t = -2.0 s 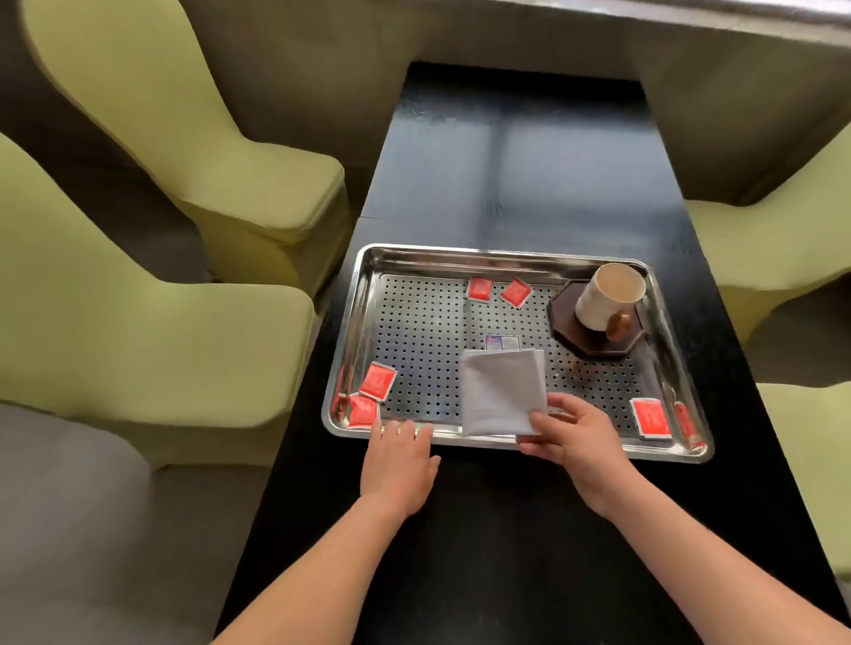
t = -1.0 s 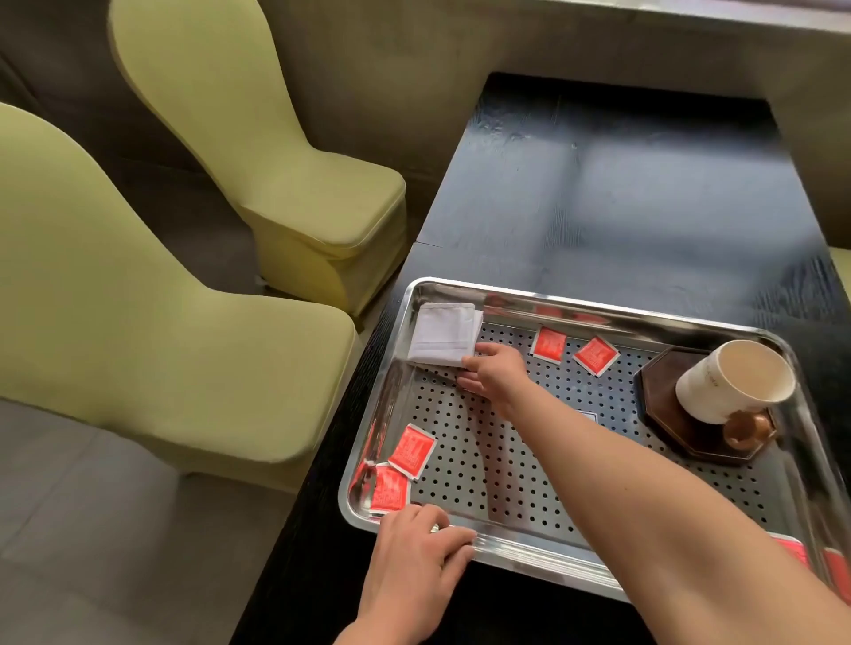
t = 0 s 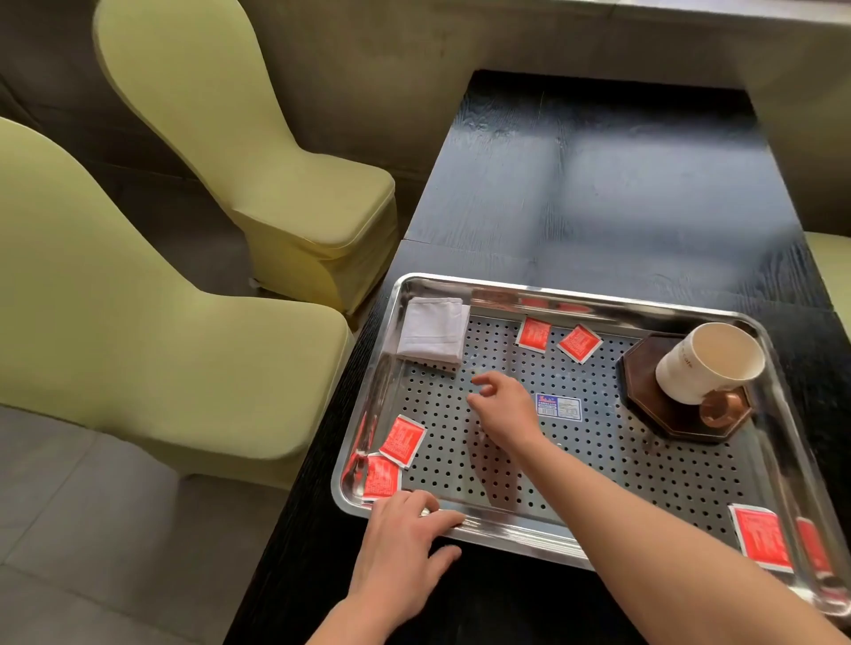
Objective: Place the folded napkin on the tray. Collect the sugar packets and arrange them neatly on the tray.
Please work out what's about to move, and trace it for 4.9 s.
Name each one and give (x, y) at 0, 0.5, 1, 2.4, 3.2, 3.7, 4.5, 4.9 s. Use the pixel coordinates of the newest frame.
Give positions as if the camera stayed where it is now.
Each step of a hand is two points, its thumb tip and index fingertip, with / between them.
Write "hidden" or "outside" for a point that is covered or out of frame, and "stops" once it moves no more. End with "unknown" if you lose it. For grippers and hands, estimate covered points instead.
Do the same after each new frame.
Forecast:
red sugar packet: (402, 440) (402, 440) (402, 440) (380, 513) (438, 521) (485, 550) stops
red sugar packet: (380, 476) (380, 476) (380, 476) (359, 563) (415, 571) (451, 576) stops
red sugar packet: (762, 537) (762, 537) (762, 537) outside (602, 581) (585, 584) stops
red sugar packet: (580, 343) (580, 343) (580, 343) (580, 343) (580, 343) (580, 343) (542, 491) (544, 574)
left hand: (462, 538)/(462, 502) (451, 533)/(465, 513) (449, 538)/(464, 518) (380, 589)/(392, 546) (446, 577)/(449, 532) (470, 582)/(472, 535) (459, 573)/(472, 532) (459, 576)/(470, 537)
right hand: (472, 393)/(471, 378) (594, 541)/(600, 529) (609, 581)/(608, 565) outside/(767, 601) (593, 599)/(581, 574) (591, 547)/(571, 512) (549, 512)/(527, 462) (546, 489)/(526, 458)

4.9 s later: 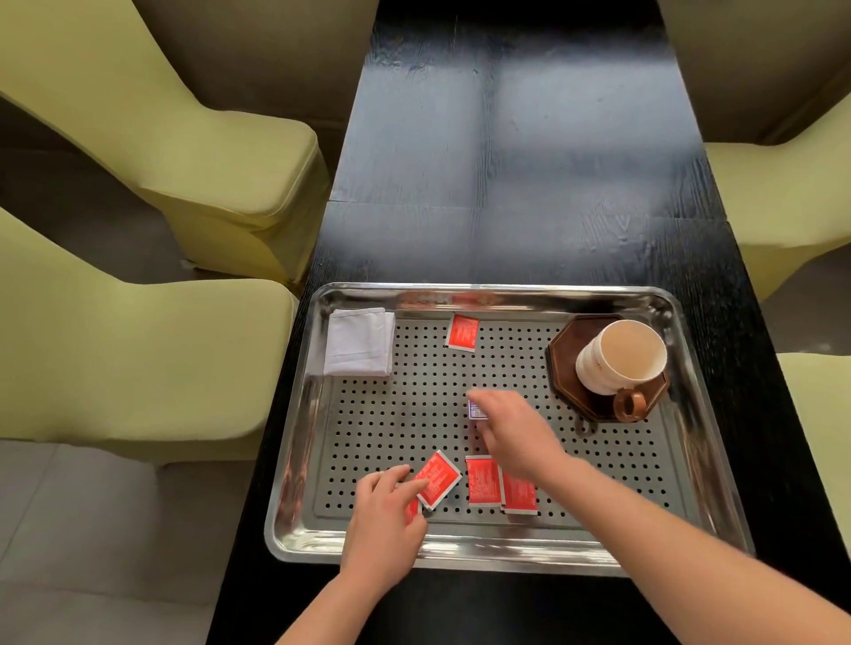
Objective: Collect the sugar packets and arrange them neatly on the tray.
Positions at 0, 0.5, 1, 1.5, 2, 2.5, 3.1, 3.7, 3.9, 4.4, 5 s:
red sugar packet: (436, 479) (436, 479) (436, 485) (443, 494) (454, 492) (463, 487) (455, 502) (459, 511) (433, 515) (458, 540) (455, 525)
red sugar packet: (411, 505) (411, 505) (411, 513) (428, 538) (467, 573) (467, 589) stops
red sugar packet: (483, 480) (483, 480) (483, 480) (488, 512) (493, 511) (492, 507) (493, 509) (493, 510) (492, 528) (490, 520) (484, 521)
red sugar packet: (463, 332) (460, 339) (464, 464) (472, 464) stops
left hand: (417, 505)/(425, 471) (415, 504)/(423, 470) (418, 509)/(426, 477) (429, 508)/(429, 479) (430, 511)/(436, 483) (459, 492)/(448, 463) (449, 500)/(442, 473) (441, 504)/(450, 495) (425, 512)/(439, 511) (426, 521)/(450, 524) (446, 497)/(431, 470)
right hand: (485, 420)/(466, 397) (459, 367)/(458, 335) (472, 494)/(454, 458) (492, 521)/(504, 470) (498, 510)/(507, 469) (487, 510)/(493, 471) (490, 512)/(495, 467) (508, 506)/(514, 506) (505, 543)/(506, 540) (508, 513)/(507, 511) (461, 526)/(460, 496)

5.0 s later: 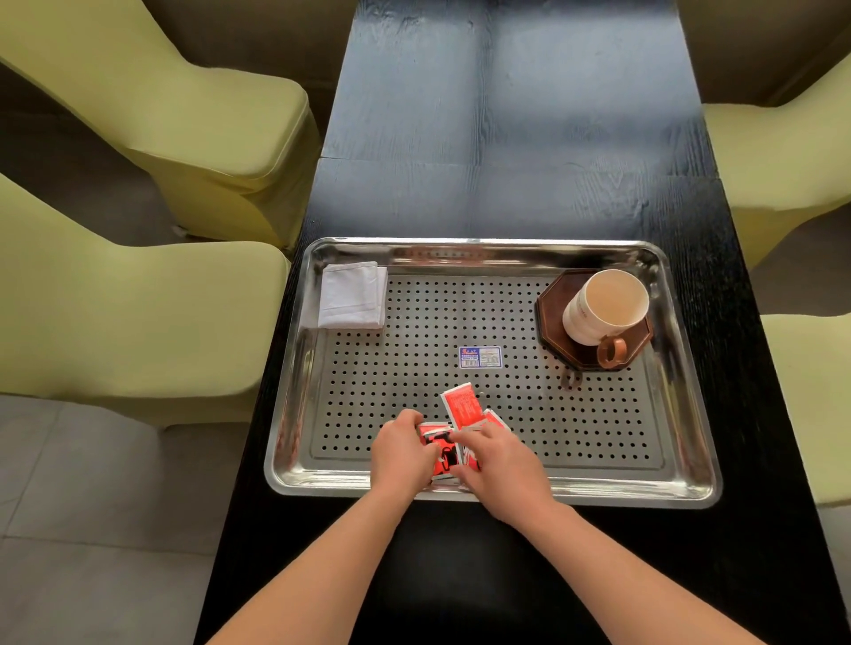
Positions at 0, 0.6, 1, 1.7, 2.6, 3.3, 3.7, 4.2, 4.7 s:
red sugar packet: (433, 434) (428, 433) (425, 440) (421, 452) hidden (423, 456) stops
red sugar packet: (493, 422) (493, 422) (493, 422) (493, 422) (491, 424) (501, 448) (503, 448) (499, 449) (487, 455)
red sugar packet: (463, 404) (463, 404) (463, 404) (463, 404) (463, 404) (466, 410) (437, 409) (431, 408) (428, 445)
left hand: (436, 439)/(422, 415) (416, 429)/(422, 425) (408, 421)/(408, 429) (424, 467)/(427, 454) (450, 413)/(443, 389) (450, 407)/(477, 389) (421, 396)/(431, 387) (426, 421)/(422, 396) (402, 436)/(421, 440)
right hand: (450, 464)/(449, 438) (440, 468)/(439, 414) (460, 457)/(456, 416) (490, 450)/(490, 432) (481, 432)/(498, 426) (516, 469)/(510, 473) (518, 451)/(514, 454) (506, 449)/(502, 448) (476, 436)/(471, 435)

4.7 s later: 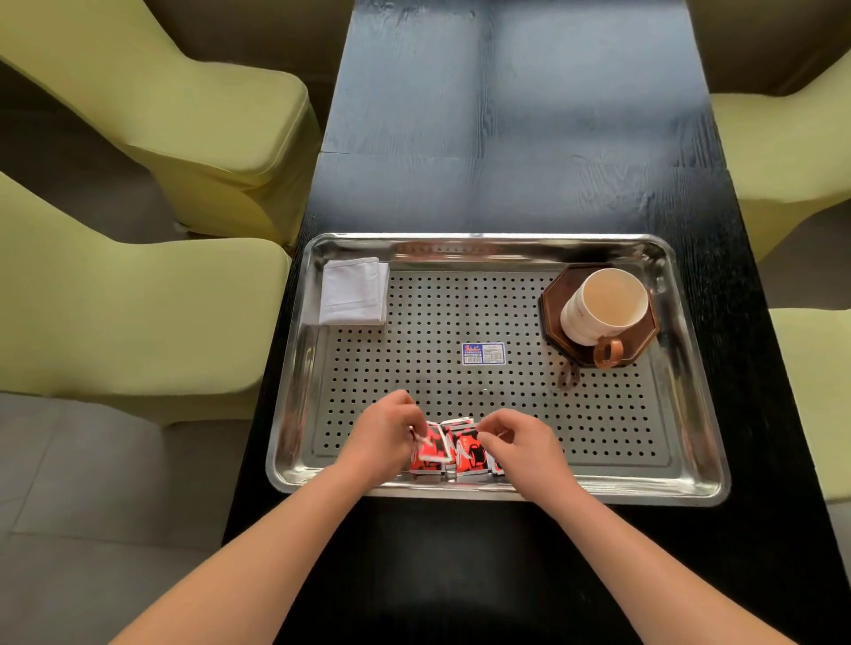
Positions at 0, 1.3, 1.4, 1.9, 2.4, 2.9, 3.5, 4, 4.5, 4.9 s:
red sugar packet: (491, 452) (481, 421) (495, 417) (524, 432) (432, 442) (433, 445) (437, 443) (443, 444) stops
red sugar packet: (431, 443) (431, 447) (435, 447) (459, 446) hidden hidden hidden hidden hidden hidden
left hand: (405, 433)/(424, 437) (426, 432)/(415, 406) (431, 433)/(417, 407) (461, 436)/(437, 417) (400, 435)/(404, 415) (424, 440)/(414, 412) (422, 436)/(416, 407) (424, 438)/(421, 412) (437, 437)/(423, 409) (447, 439)/(433, 410)
right hand: (480, 433)/(475, 432) (491, 404)/(487, 394) (506, 400)/(501, 391) (532, 418)/(536, 409) (437, 427)/(439, 411) (473, 428)/(487, 411) (461, 433)/(471, 405) (484, 431)/(489, 412) (470, 436)/(471, 409) (471, 437)/(471, 413)

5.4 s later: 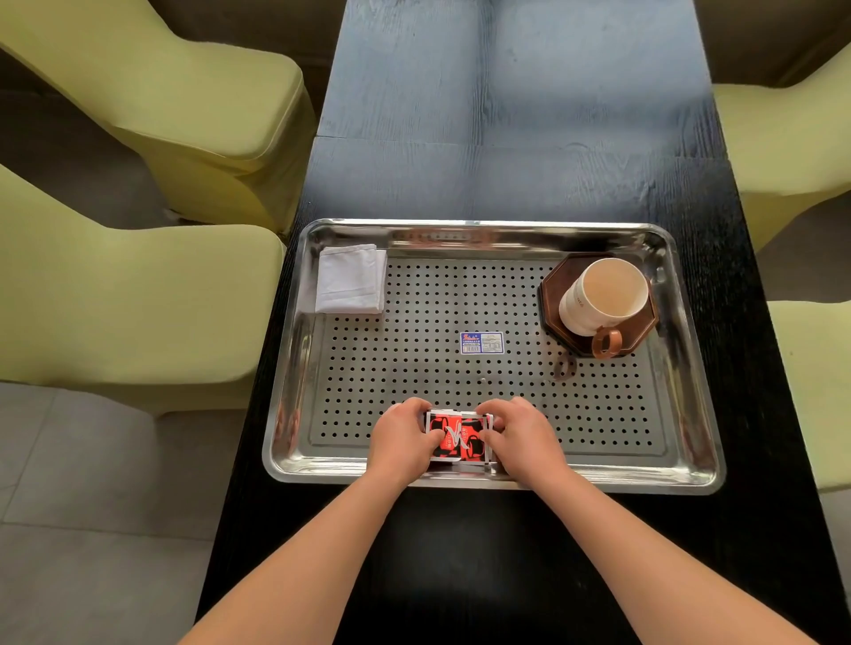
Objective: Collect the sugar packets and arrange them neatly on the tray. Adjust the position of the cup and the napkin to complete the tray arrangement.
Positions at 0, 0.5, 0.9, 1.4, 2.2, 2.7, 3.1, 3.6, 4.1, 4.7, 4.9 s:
white cup with brown handle: (604, 297) (604, 297) (604, 297) (604, 297) (604, 297) (604, 297) (604, 297) (604, 297) (603, 295) (622, 283) (623, 281)
left hand: (441, 425)/(430, 402) (438, 426)/(430, 404) (439, 424)/(430, 401) (435, 423)/(420, 398) (424, 434)/(421, 404) (432, 425)/(426, 398) (436, 417)/(426, 394) (450, 401)/(446, 372) (540, 326)/(547, 328) (556, 315)/(560, 313) (557, 315)/(564, 314)
right hand: (479, 426)/(476, 406) (488, 410)/(484, 410) (492, 421)/(494, 420) (491, 421)/(495, 414) (497, 428)/(493, 413) (492, 421)/(474, 396) (495, 426)/(485, 397) (564, 397)/(568, 400) (613, 325)/(614, 344) (633, 313)/(626, 336) (632, 311)/(626, 336)

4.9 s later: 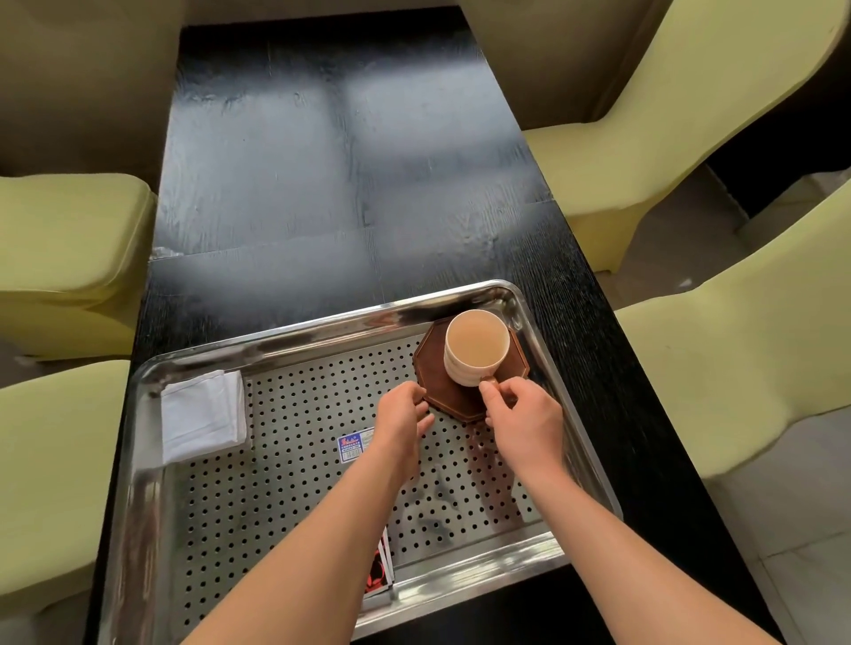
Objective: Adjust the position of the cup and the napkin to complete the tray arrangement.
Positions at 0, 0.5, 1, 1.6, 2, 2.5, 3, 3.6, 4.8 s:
left hand: (423, 398)/(430, 395) (422, 393)/(429, 390) (419, 393)/(428, 388) (418, 394)/(426, 389) (421, 394)/(426, 386) (420, 397)/(427, 389) (388, 402)/(393, 388) (189, 477)/(188, 444) (178, 517)/(155, 471)
right hand: (487, 380)/(490, 406) (499, 381)/(505, 387) (505, 408)/(513, 392) (488, 405)/(503, 384) (492, 373)/(495, 391) (497, 373)/(500, 391) (494, 404)/(494, 408) (306, 442)/(307, 426) (215, 405)/(237, 403)

